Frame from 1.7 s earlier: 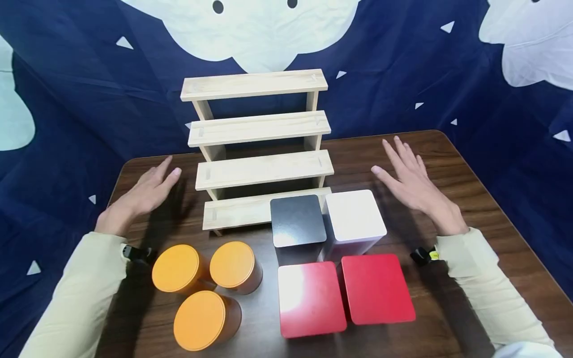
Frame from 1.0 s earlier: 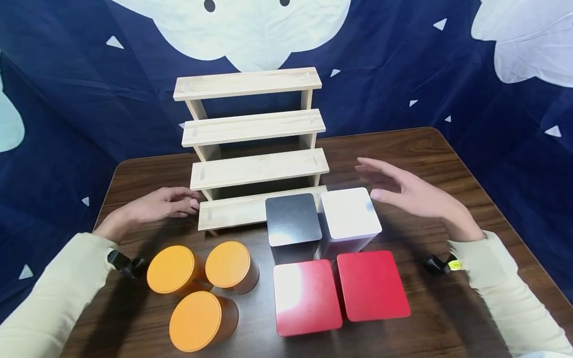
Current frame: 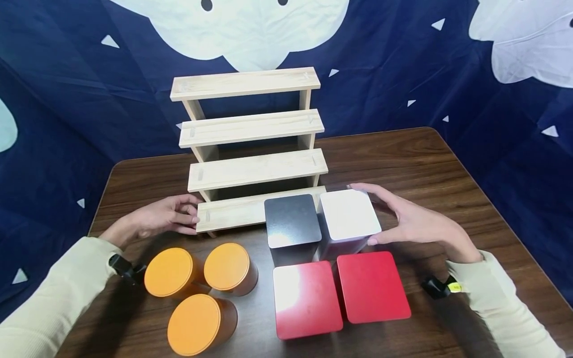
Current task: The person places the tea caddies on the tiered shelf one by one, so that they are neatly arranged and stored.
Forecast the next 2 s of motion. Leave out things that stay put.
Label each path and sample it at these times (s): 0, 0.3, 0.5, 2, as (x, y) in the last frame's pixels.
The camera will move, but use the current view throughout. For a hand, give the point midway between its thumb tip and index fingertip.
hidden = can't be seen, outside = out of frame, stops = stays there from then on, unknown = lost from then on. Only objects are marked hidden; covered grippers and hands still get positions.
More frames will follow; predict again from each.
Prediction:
white square tea tin: (346, 227) (346, 226) (347, 226) (358, 177)
right hand: (355, 213) (354, 214) (356, 214) (372, 158)

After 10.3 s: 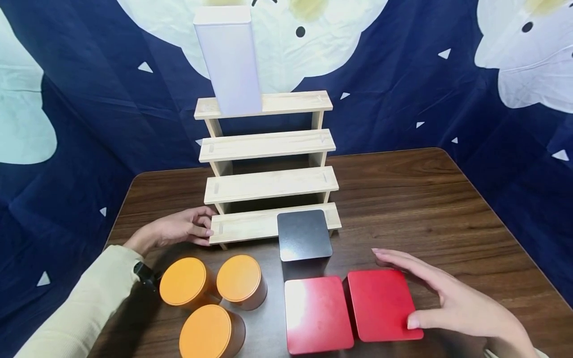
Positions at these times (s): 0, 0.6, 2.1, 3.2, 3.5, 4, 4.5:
red square tea tin: (382, 305) (382, 305) (389, 265) (382, 202) (376, 187) (361, 160) (344, 124)
right hand: (388, 288) (393, 300) (406, 258) (401, 191) (394, 174) (376, 144) (362, 106)

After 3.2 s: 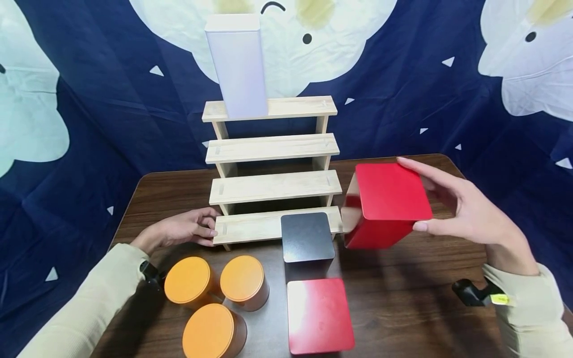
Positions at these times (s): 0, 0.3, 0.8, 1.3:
red square tea tin: (385, 205) (379, 190) (365, 163) (348, 128)
right hand: (403, 195) (397, 177) (379, 148) (366, 111)

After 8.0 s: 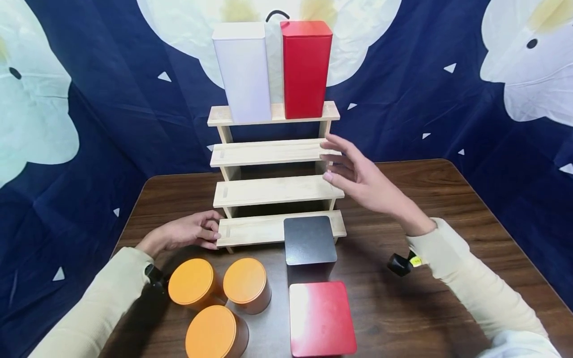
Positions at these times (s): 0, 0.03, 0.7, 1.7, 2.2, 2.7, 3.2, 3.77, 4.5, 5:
black square tea tin: (310, 249) (310, 249) (310, 249) (310, 249) (311, 247) (312, 237) (304, 216) (287, 180) (261, 146) (250, 137)
right hand: (318, 156) (318, 159) (314, 219) (312, 244) (315, 239) (318, 227) (312, 207) (295, 170) (268, 131) (256, 116)

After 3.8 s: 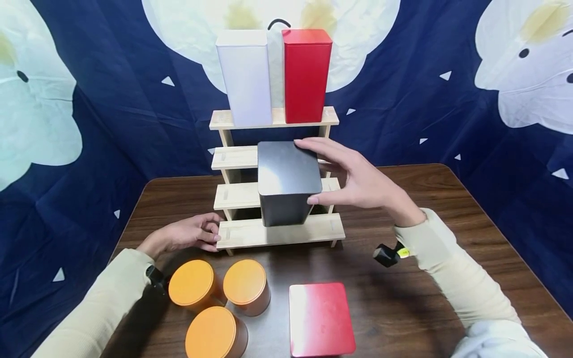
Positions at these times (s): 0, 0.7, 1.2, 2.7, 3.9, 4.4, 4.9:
black square tea tin: (288, 182) (263, 149) (252, 140) (248, 129) stops
right hand: (296, 172) (270, 134) (258, 119) (254, 100) (261, 98) (278, 120) (290, 148)

